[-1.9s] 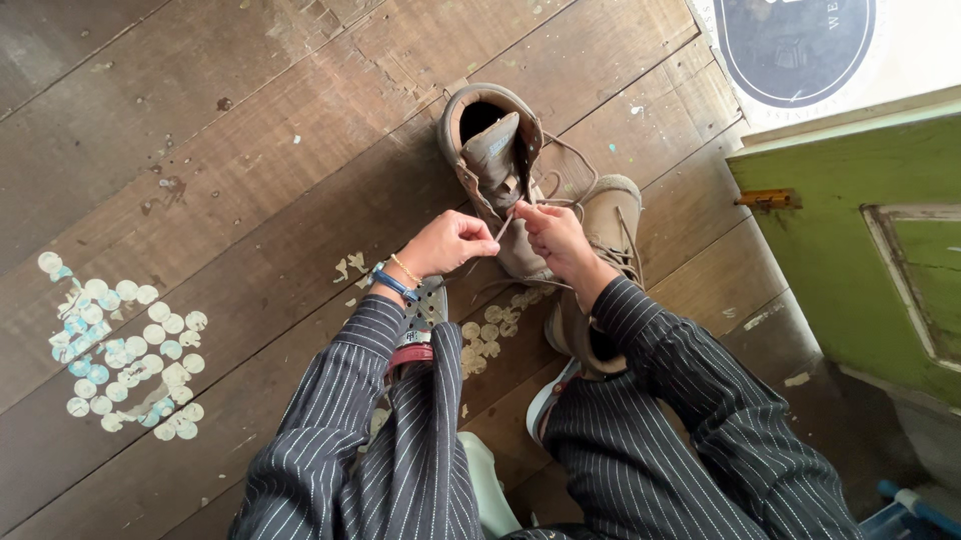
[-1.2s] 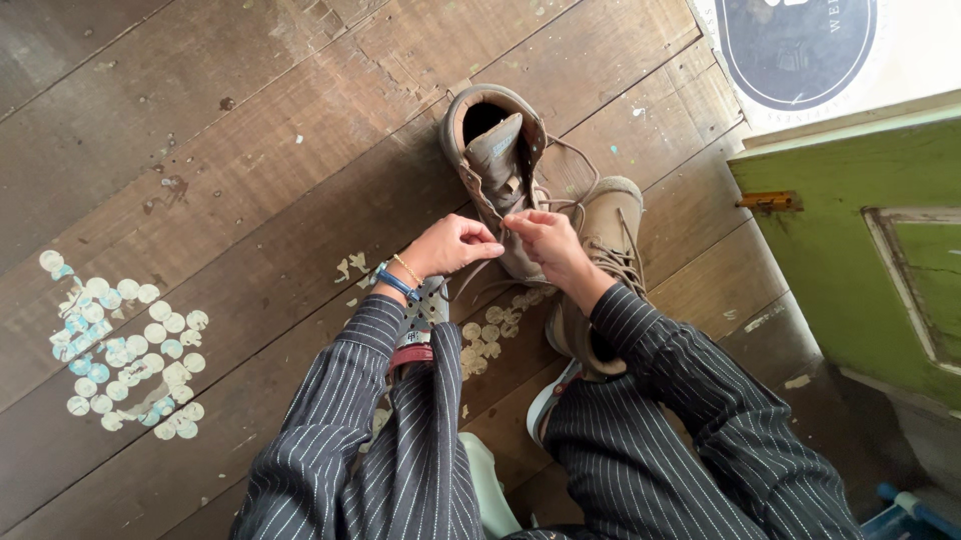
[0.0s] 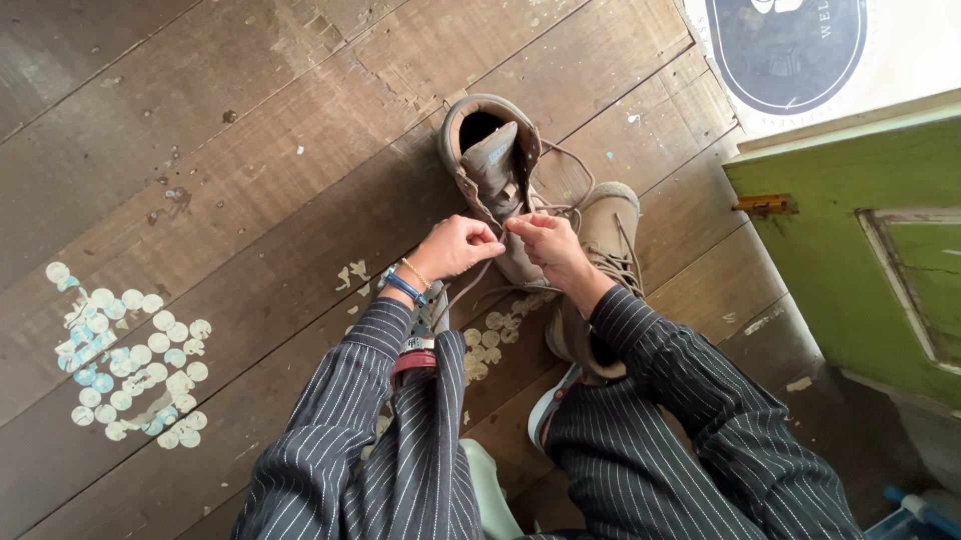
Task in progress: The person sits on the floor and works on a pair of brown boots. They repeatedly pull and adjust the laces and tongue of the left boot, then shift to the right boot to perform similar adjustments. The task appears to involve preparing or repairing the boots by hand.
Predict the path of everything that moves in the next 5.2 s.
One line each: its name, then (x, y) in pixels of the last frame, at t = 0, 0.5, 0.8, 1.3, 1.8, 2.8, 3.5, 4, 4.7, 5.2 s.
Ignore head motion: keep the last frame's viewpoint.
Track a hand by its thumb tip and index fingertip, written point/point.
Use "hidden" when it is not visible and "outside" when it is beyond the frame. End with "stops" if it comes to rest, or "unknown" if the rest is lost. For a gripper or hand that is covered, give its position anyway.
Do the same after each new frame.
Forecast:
brown bootlace: (503, 234) (504, 237) (506, 236) (514, 223) (514, 220) (514, 220) (512, 224) (501, 233) (527, 255) (507, 222)
left hand: (500, 248)/(493, 248) (491, 261)/(486, 264) (500, 251)/(493, 253) (500, 252)/(491, 253) (503, 247)/(494, 244) (502, 244)/(494, 244) (495, 250)/(486, 255) (458, 233)/(462, 243) (491, 237)/(485, 240) (482, 237)/(481, 235)
right hand: (514, 222)/(510, 226) (517, 217)/(513, 226) (513, 225)/(510, 230) (554, 195)/(552, 193) (547, 193)/(546, 192) (542, 191)/(541, 192) (530, 204)/(537, 194) (532, 203)/(537, 196) (575, 247)/(571, 234) (514, 204)/(520, 210)

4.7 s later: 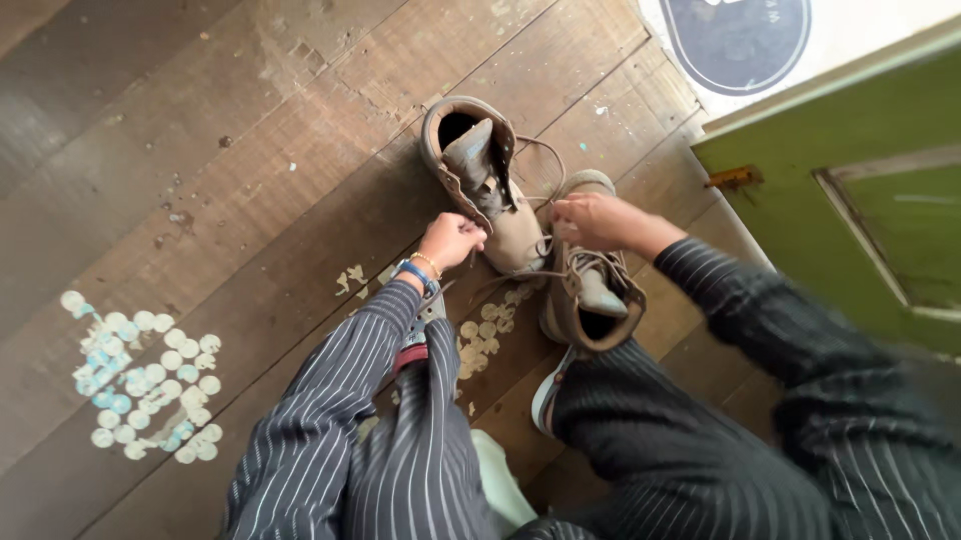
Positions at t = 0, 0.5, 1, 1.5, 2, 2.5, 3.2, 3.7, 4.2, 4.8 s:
brown bootlace: (518, 247) (497, 218) (504, 221) (503, 226) (501, 226) (501, 225) (502, 221) (499, 224) (502, 228) (509, 228)
left hand: (483, 234)/(478, 238) (474, 234)/(473, 233) (469, 238)/(475, 231) (466, 230)/(471, 222) (467, 233)/(472, 225) (472, 232)/(472, 228) (481, 238)/(482, 241) (466, 229)/(464, 218) (486, 237)/(487, 221) (502, 241)/(504, 228)
right hand: (562, 234)/(557, 222) (501, 200)/(508, 207) (519, 209)/(521, 206) (520, 222)/(530, 217) (517, 218)/(521, 220) (517, 221)/(523, 219) (517, 214)/(519, 213) (516, 218)/(517, 220) (516, 231)/(517, 233) (519, 219)/(516, 221)

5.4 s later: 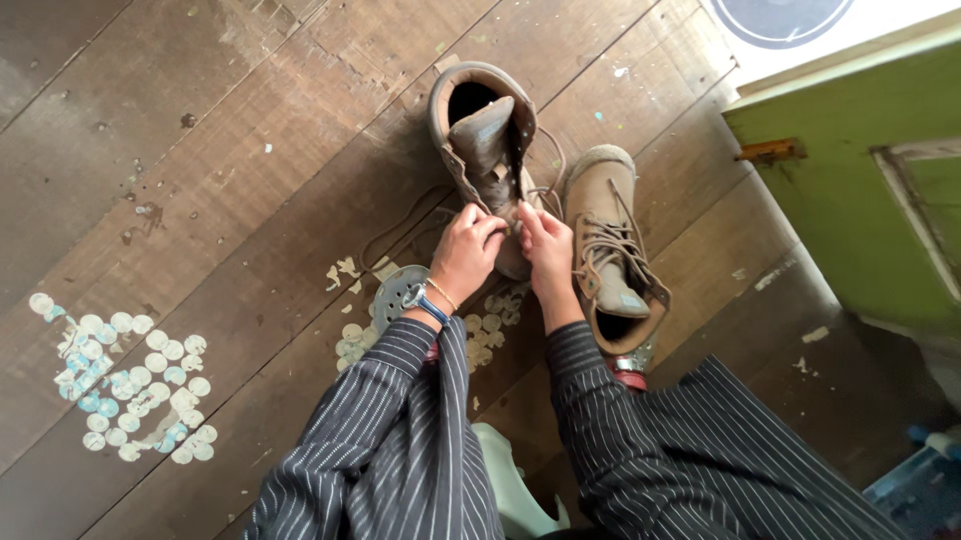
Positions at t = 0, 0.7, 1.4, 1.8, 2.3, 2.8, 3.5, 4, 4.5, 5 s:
brown boot with open tongue: (491, 164) (525, 190) (508, 178) (511, 185) (513, 181) (513, 185) (456, 195) (455, 208) (460, 211) (461, 199)
brown bootlace: (514, 220) (517, 245) (509, 241) (510, 241) (498, 246) (492, 248) (482, 254) (498, 232) (510, 221) (509, 221)
left hand: (503, 235)/(503, 227) (483, 266)/(504, 244) (500, 230)/(490, 225) (497, 237)/(492, 242) (489, 236)/(487, 223) (473, 242)/(468, 240) (474, 253)/(464, 256) (469, 253)/(469, 254) (484, 257)/(480, 253) (481, 255)/(479, 260)
right hand: (523, 211)/(517, 218) (531, 236)/(529, 236) (519, 237)/(519, 239) (526, 233)/(516, 237) (508, 236)/(507, 237) (506, 239)/(511, 238) (492, 244)/(489, 244) (517, 234)/(510, 226) (538, 207)/(532, 202) (511, 237)/(507, 207)

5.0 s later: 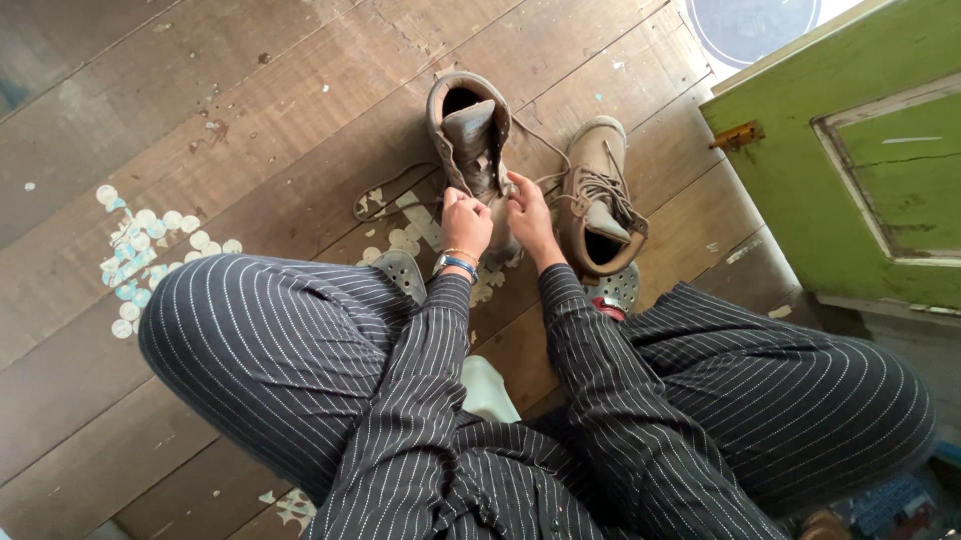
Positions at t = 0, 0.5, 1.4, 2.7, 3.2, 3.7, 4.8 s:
brown bootlace: (514, 186) (507, 186) (508, 185) (498, 199) stops
right hand: (514, 200)/(513, 173) (514, 201)/(514, 167) (516, 185)/(512, 166) (514, 186)/(517, 180) (524, 186)/(518, 182) (524, 189)/(520, 182) (532, 189)/(529, 185)

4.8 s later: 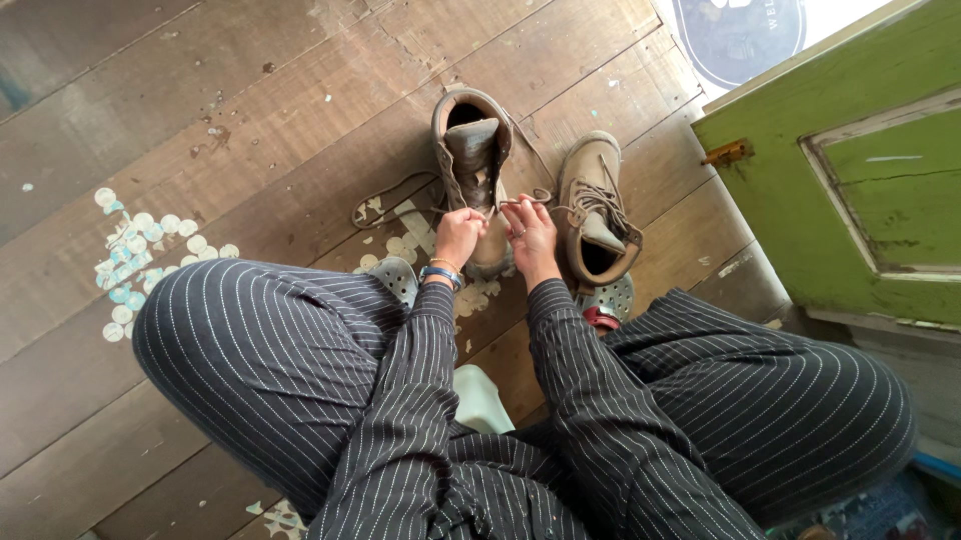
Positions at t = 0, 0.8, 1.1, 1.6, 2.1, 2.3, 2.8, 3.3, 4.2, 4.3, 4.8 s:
left hand: (477, 221)/(485, 224) (485, 209)/(491, 217) (483, 200)/(496, 203) (481, 198)/(483, 209) (492, 216)/(486, 219) (500, 225)/(483, 223) (488, 218)/(482, 216) (491, 232)/(485, 231) (489, 215)/(489, 223) stops

